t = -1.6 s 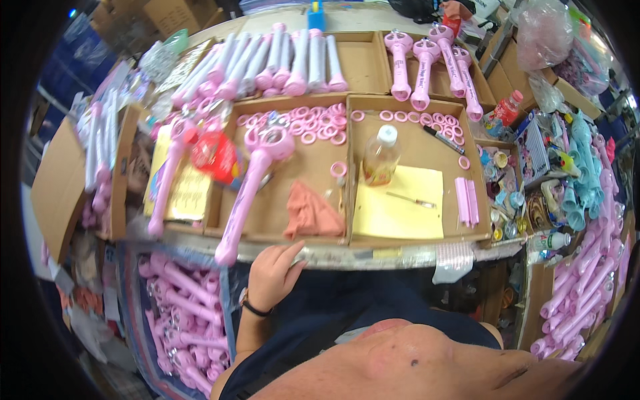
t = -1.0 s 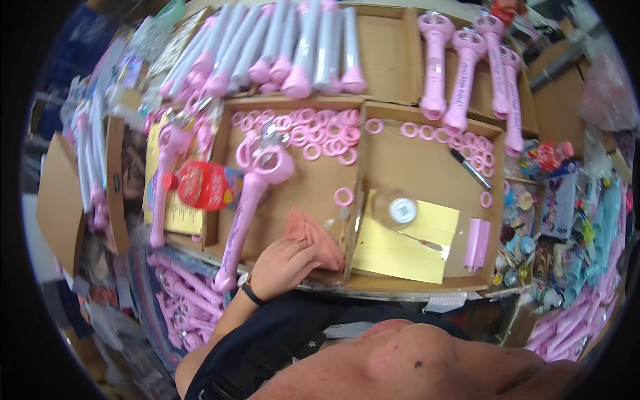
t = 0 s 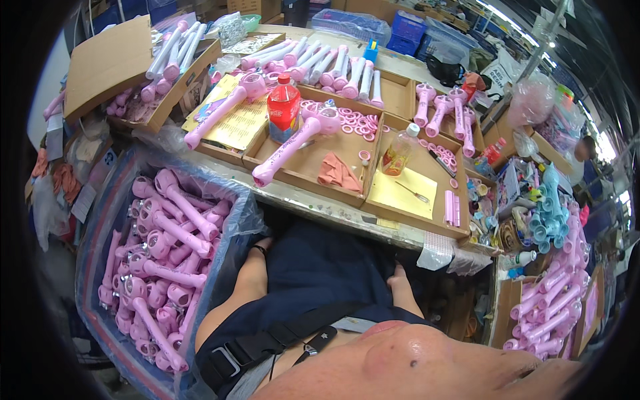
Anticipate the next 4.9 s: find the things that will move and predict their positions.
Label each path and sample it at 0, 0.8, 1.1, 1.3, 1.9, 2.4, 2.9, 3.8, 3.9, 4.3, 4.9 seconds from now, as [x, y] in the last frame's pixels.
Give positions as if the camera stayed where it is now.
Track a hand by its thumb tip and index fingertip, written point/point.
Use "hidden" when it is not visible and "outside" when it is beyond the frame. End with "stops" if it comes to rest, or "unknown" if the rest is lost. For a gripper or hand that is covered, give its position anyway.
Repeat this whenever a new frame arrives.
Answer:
pink toy wand with silver crown: [296, 142] [296, 142] [298, 141] [299, 144] [335, 180] [319, 181] [314, 185] [324, 188] [321, 190] [319, 186] [274, 184]
salmon orange cloth: [339, 174] [339, 174] [339, 174] [333, 170] [342, 159] stops
left hand: [276, 237]/[282, 243] [281, 214]/[281, 203] [278, 174]/[268, 164] [289, 183]/[278, 174] [315, 224]/[319, 215] [313, 160]/[321, 154] [281, 151]/[311, 144] [303, 147]/[286, 133] [306, 148]/[286, 135] [296, 147]/[273, 131] [235, 151]/[277, 136]
right hand: [392, 258]/[382, 256] [397, 256]/[399, 253] [359, 225]/[357, 219] [339, 160]/[343, 157] [319, 191]/[325, 179] [313, 206]/[319, 185] [313, 213]/[318, 191] [321, 203]/[331, 182] [320, 207]/[329, 188] [313, 208]/[321, 186] [334, 200]/[332, 193]

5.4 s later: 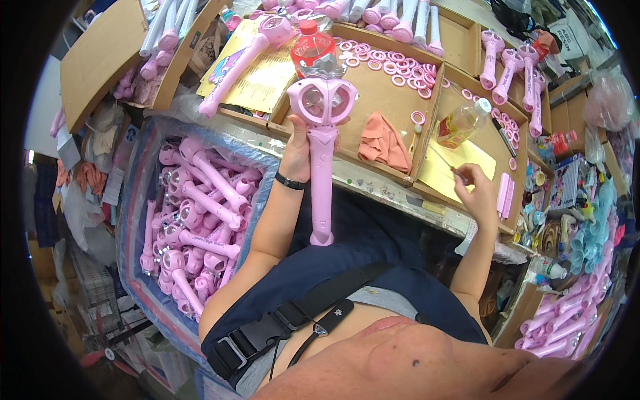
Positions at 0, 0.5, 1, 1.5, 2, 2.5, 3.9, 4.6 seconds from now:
pink toy wand with silver crown: [322, 150] [331, 152] [333, 158] [337, 158] [333, 163] [314, 173] [313, 143] [321, 145]
thin metal hand tool: [453, 169] [383, 158] [386, 159] [390, 163] [391, 166] [388, 171] hidden hidden
left hand: [288, 116]/[334, 108] [304, 116]/[342, 120] [330, 134]/[333, 114] [349, 150]/[334, 117] [335, 136]/[336, 124] [306, 159]/[329, 149] [256, 124]/[319, 89] [293, 136]/[334, 121]
right hand: [456, 180]/[460, 172] [389, 170]/[395, 157] [397, 166]/[400, 158] [403, 157]/[395, 169] [392, 171]/[393, 170] [395, 191]/[387, 181] [323, 221]/[327, 196] [327, 220]/[333, 188]

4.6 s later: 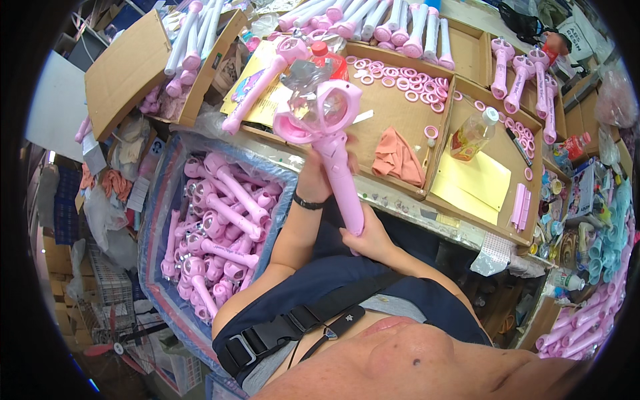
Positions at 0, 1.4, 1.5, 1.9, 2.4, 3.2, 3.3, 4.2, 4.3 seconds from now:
pink toy wand with silver crown: [335, 160] [346, 169] [346, 163] [351, 160] [350, 164] [353, 176] [352, 176] [329, 164] [320, 170]
thin metal hand tool: hidden [369, 86] [382, 68] [402, 157] [406, 160] [409, 164] stops
left hand: [306, 151]/[346, 137] [300, 124]/[357, 115] [300, 120]/[353, 110] [333, 120]/[337, 99] [342, 127]/[341, 103] [375, 162]/[344, 116] [375, 164]/[339, 116] [315, 141]/[322, 122] [300, 149]/[331, 138]
right hand: [343, 233]/[349, 202] [352, 124]/[357, 93] [374, 118]/[378, 96] [413, 176]/[419, 167] [417, 175]/[424, 167] [422, 169]/[419, 168] [416, 172]/[414, 172] [423, 187]/[420, 174] [423, 188]/[419, 176]

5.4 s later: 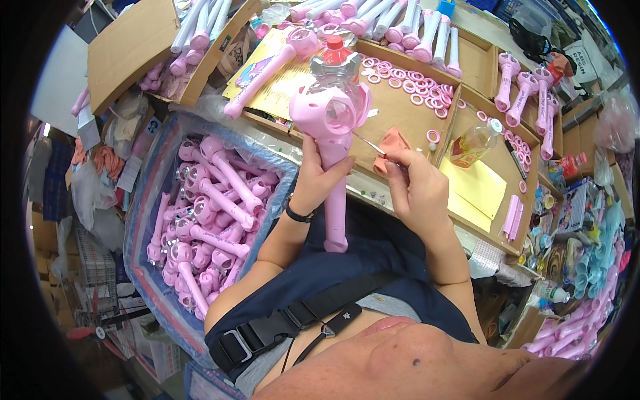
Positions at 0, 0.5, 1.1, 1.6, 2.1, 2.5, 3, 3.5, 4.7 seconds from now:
pink toy wand with silver crown: [334, 158] [329, 164] [326, 159] [329, 147] [344, 146] [342, 151] [333, 154] [346, 144] [338, 152]
thin metal hand tool: [380, 151] [390, 168] [386, 164] hidden hidden hidden hidden [401, 183] [379, 133]
left hand: [349, 163]/[330, 129] [344, 169]/[338, 146] [343, 164]/[326, 129] [302, 132]/[332, 111] [351, 156]/[354, 136] [330, 136]/[349, 120] [276, 129]/[331, 104] [315, 114]/[282, 98] [340, 143]/[345, 138]
right hand: [389, 168]/[394, 157] [397, 174]/[390, 182] [405, 186]/[404, 170] [338, 241]/[339, 216] [346, 234]/[352, 210] [347, 237]/[352, 213] [351, 240]/[354, 213] [384, 211]/[393, 187] [374, 157]/[383, 135]

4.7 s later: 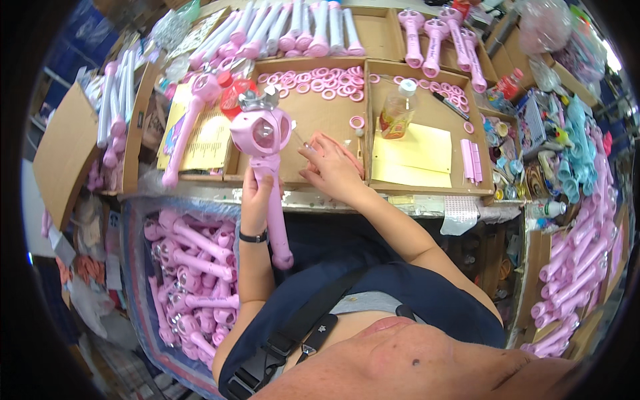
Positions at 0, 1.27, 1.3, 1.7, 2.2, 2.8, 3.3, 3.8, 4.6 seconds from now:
pink toy wand with silver crown: [268, 180] [267, 149] stops
thin metal hand tool: [304, 143] hidden hidden [279, 149] stops
yellow label sheet: [412, 156] [416, 160] [416, 172] [405, 209] [411, 198] [412, 203] [425, 227] [419, 227] [412, 158]
left hand: [266, 171]/[270, 164] [370, 149]/[362, 130] [368, 150]/[360, 131] [361, 209]/[367, 191] [371, 215]/[378, 195] [378, 202]/[386, 166] [416, 235]/[421, 216] [379, 227]/[357, 222] [413, 176]/[410, 138]
right hand: [305, 169]/[305, 145] [452, 169]/[457, 149] [456, 181]/[462, 159] [433, 249]/[435, 235] [443, 233]/[444, 215] [445, 228]/[445, 212] [431, 225]/[439, 209] [472, 205]/[473, 200] [434, 125]/[444, 111]

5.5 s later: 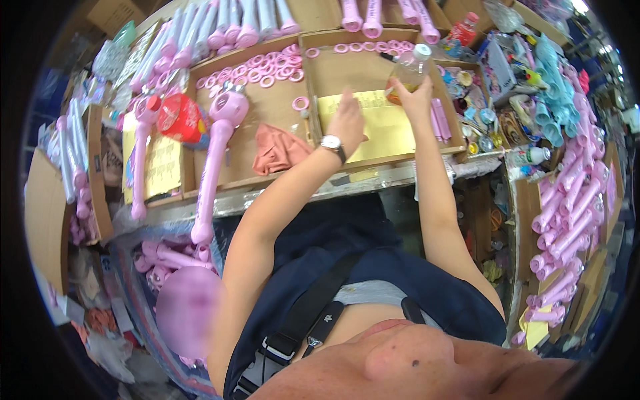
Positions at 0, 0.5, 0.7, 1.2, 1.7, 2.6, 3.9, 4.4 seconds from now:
pink toy wand with silver crown: [214, 157] [214, 157] [214, 157] [214, 157] [214, 157] [253, 159] [268, 182] [274, 186]
salmon orange cloth: [280, 150] [280, 150] [280, 150] [280, 150] [280, 150] [314, 129] [307, 240] [306, 224]
left hand: [362, 138]/[352, 113] [387, 157]/[387, 139] [384, 160]/[383, 141] [371, 176]/[372, 158] [327, 224]/[332, 207] [266, 212]/[270, 183] [253, 232]/[294, 224] [295, 268]/[299, 232]
right hand: [393, 81]/[420, 69] [344, 206]/[329, 170] [340, 218]/[325, 174] [315, 236]/[294, 196] [283, 245]/[269, 222] [346, 95]/[340, 88] [272, 221]/[268, 221] [304, 252]/[286, 250]

